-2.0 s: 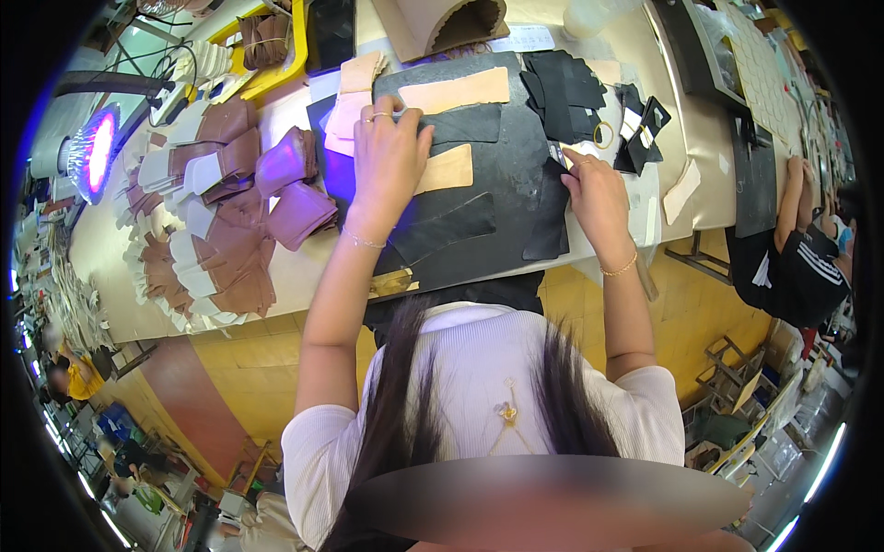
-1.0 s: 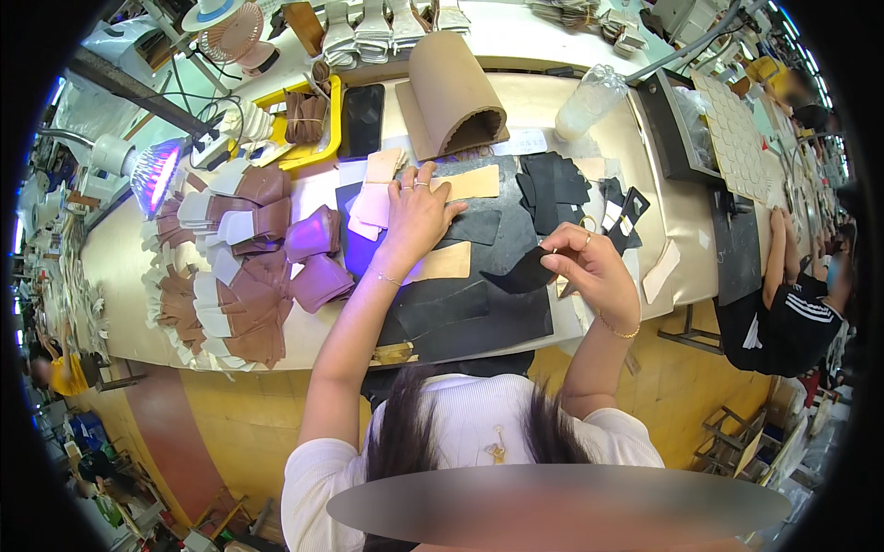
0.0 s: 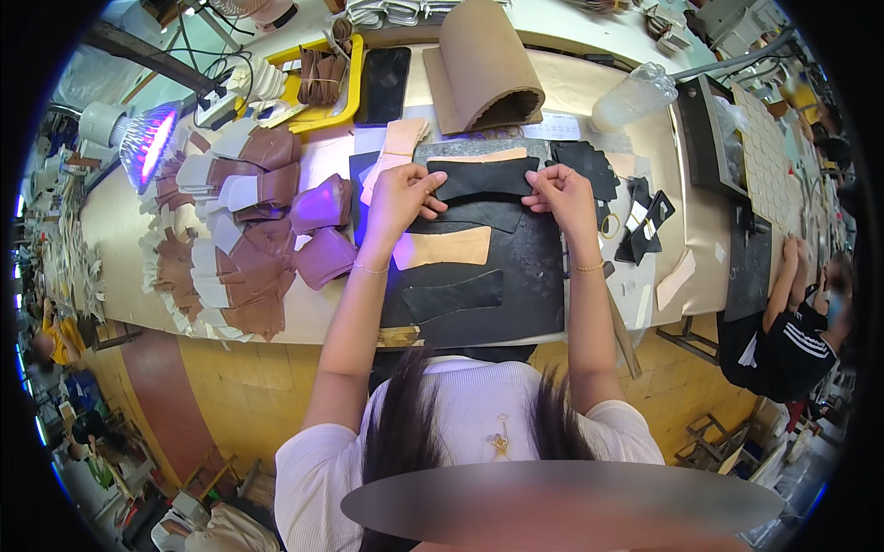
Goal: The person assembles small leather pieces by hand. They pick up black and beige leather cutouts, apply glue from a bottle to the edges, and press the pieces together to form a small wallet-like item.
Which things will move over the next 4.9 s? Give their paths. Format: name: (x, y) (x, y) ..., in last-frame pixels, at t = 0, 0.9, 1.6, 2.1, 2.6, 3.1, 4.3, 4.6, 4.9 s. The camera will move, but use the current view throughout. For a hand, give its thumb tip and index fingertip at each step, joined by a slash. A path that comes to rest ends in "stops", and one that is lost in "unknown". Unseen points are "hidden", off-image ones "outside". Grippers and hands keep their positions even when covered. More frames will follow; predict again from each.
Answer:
black leather cutout: (482, 177) (493, 234) (525, 285) (502, 225) (478, 169) stops
left hand: (444, 175)/(437, 186) (465, 259)/(479, 249) (493, 284)/(499, 273) (454, 221)/(449, 233) (441, 168)/(433, 184) stops
right hand: (531, 174)/(533, 180) (487, 281)/(499, 253) (619, 318)/(663, 272) (551, 224)/(556, 234) (522, 163)/(528, 173) stops

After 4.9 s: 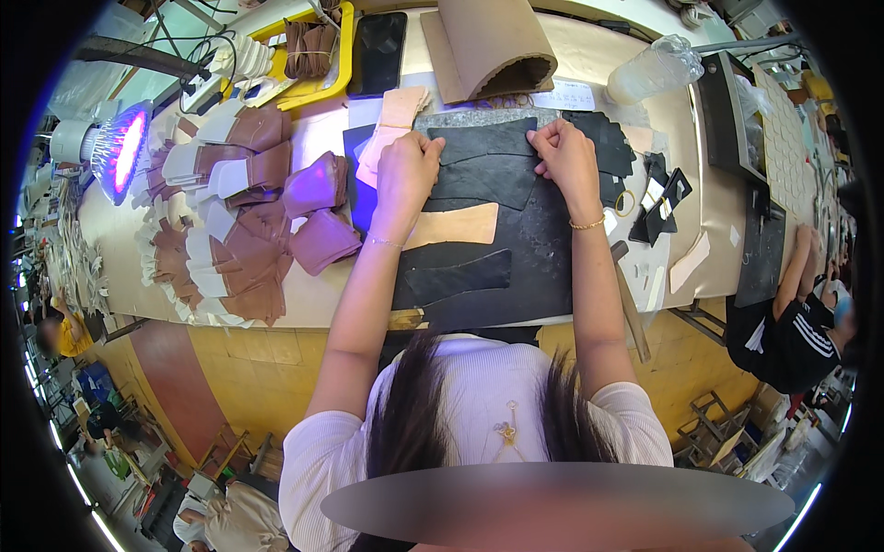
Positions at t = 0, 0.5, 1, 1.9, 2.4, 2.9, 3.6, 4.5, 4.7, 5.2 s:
black leather cutout: hidden hidden hidden (583, 143) (584, 143) (571, 201) (459, 246) (448, 222) stops
left hand: (441, 141)/(431, 163) (444, 154)/(434, 156) (481, 177)/(472, 122) (416, 171)/(399, 138) (416, 242)/(403, 209) (491, 257)/(481, 216) (413, 247)/(415, 252) (405, 228)/(401, 240) stops
right hand: (530, 133)/(539, 144) (487, 145)/(482, 120) (470, 176)/(460, 136) (578, 148)/(590, 152) (598, 150)/(605, 153) (618, 221)/(612, 186) (504, 241)/(515, 206) (497, 218)/(504, 187) stops

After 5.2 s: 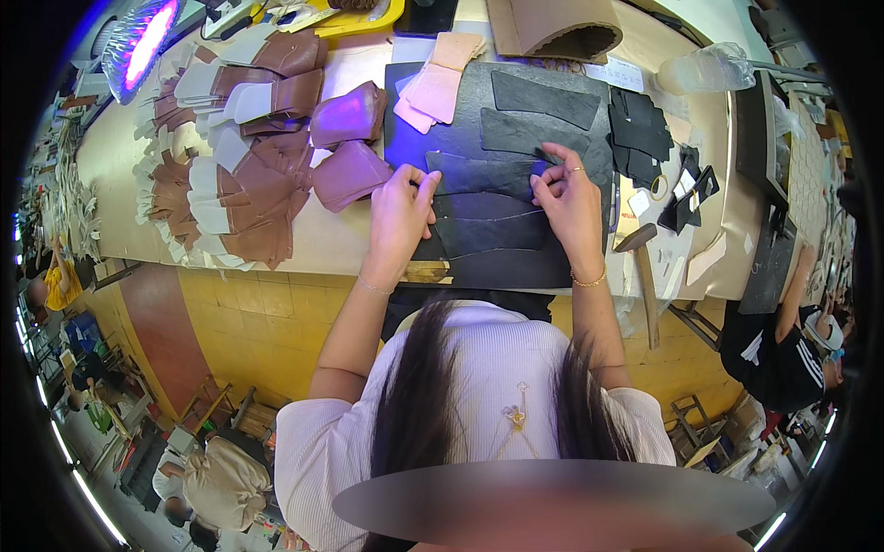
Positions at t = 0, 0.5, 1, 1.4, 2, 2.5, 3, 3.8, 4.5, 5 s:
hammer with wooden handle: (648, 283) (648, 283) (648, 283) (648, 283) (645, 263) (575, 250) (550, 259) (517, 250) (501, 276) (531, 285)
left hand: (440, 175)/(429, 188) (439, 174)/(428, 188) (455, 207)/(456, 176) (462, 208)/(461, 178) (495, 260)/(503, 234) (444, 268)/(447, 245) (443, 263)/(446, 242) (445, 261)/(443, 246) (409, 244)/(407, 229) (448, 256)/(454, 240)
right hand: (535, 179)/(546, 148) (532, 180)/(542, 146) (471, 207)/(469, 157) (555, 222)/(577, 185) (629, 255)/(637, 246) (567, 238)/(566, 204) (527, 249)/(525, 209) (487, 242)/(472, 202) (479, 271)/(455, 240) (509, 275)/(496, 242)

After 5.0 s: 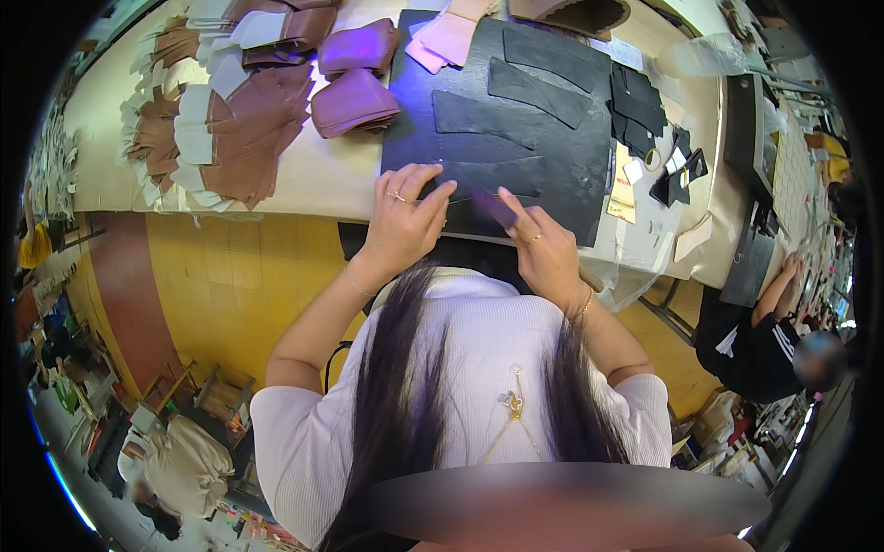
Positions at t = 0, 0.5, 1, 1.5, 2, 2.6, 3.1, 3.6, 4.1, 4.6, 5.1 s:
hammer with wooden handle: (528, 236) (568, 236) (580, 206) (555, 189) (535, 180) (503, 182) (485, 172) (472, 137) (520, 143) (561, 161) (575, 179)
left hand: (441, 203)/(450, 185) (464, 197)/(474, 174) (472, 158)/(473, 125) (455, 172)/(453, 143) (430, 178)/(432, 151) (424, 180)/(430, 156) (417, 186)/(425, 171) (432, 181)/(438, 159) stops
right hand: (504, 226)/(495, 187) (553, 225)/(556, 189) (564, 189)/(570, 152) (539, 177)/(539, 139) (513, 170)/(509, 131) (485, 175)/(475, 132) (458, 161)/(440, 123) (450, 129)/(434, 92) (494, 137)/(487, 99) (543, 141)/(544, 106) (557, 162)/(560, 126)

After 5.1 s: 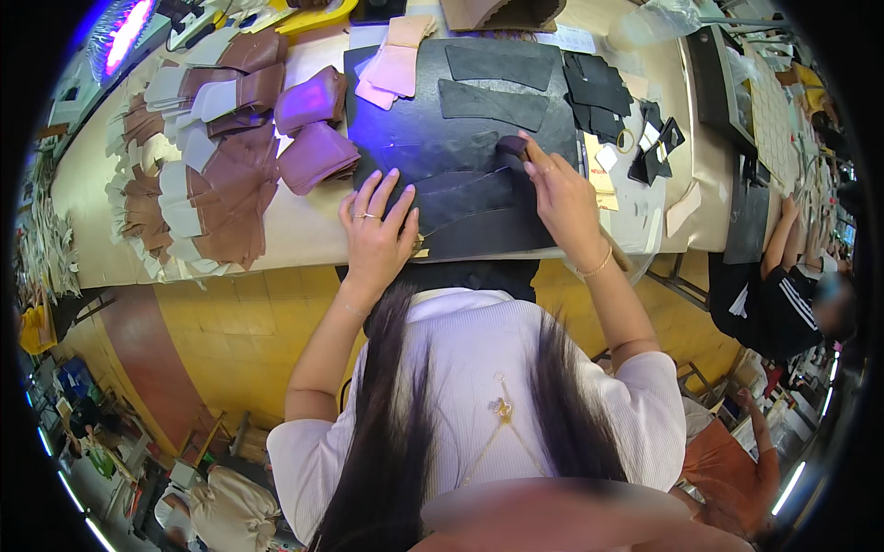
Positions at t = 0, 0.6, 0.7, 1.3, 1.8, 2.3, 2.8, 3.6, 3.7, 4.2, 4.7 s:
hammer with wooden handle: (544, 184) (547, 139) (530, 154) (505, 132) (487, 102) (504, 110) (532, 151) (580, 164) (567, 182) (543, 183) (574, 170)
right hand: (525, 169)/(521, 132) (520, 134)/(515, 95) (512, 129)/(503, 94) (479, 122)/(468, 89) (458, 93)/(447, 68) (477, 98)/(468, 67) (513, 120)/(507, 90) (564, 148)/(565, 119) (558, 159)/(560, 128) (520, 165)/(516, 129) (559, 145)/(560, 120)

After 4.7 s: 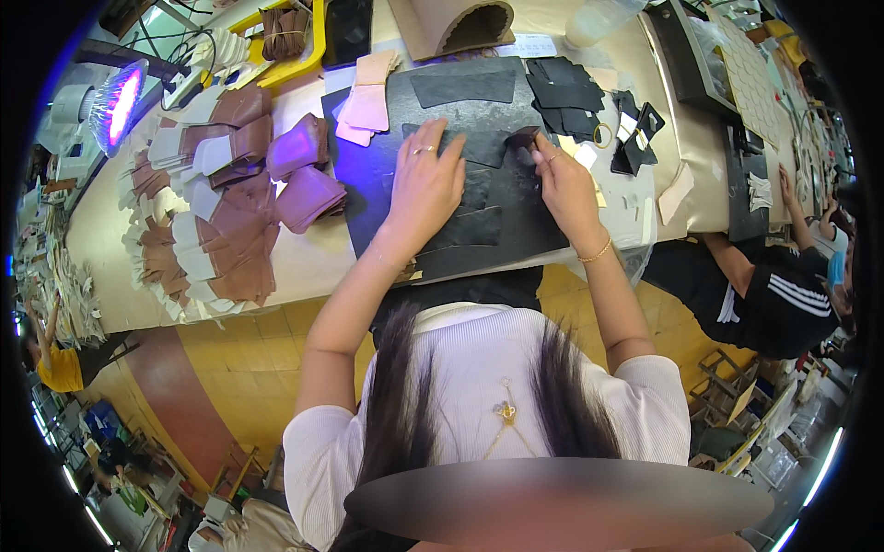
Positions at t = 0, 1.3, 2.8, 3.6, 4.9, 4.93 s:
hammer with wooden handle: (552, 174) (545, 108) (460, 90) (494, 124) (606, 185) (610, 189)
left hand: (459, 160)/(459, 129) (501, 139)/(486, 101) (462, 156)/(441, 126) (429, 146)/(425, 125) (468, 101)/(458, 72) (466, 101)/(457, 72)
right hand: (534, 153)/(531, 128) (530, 78)/(526, 62) (433, 79)/(425, 60) (467, 112)/(460, 87) (590, 167)/(598, 153) (597, 178)/(606, 164)

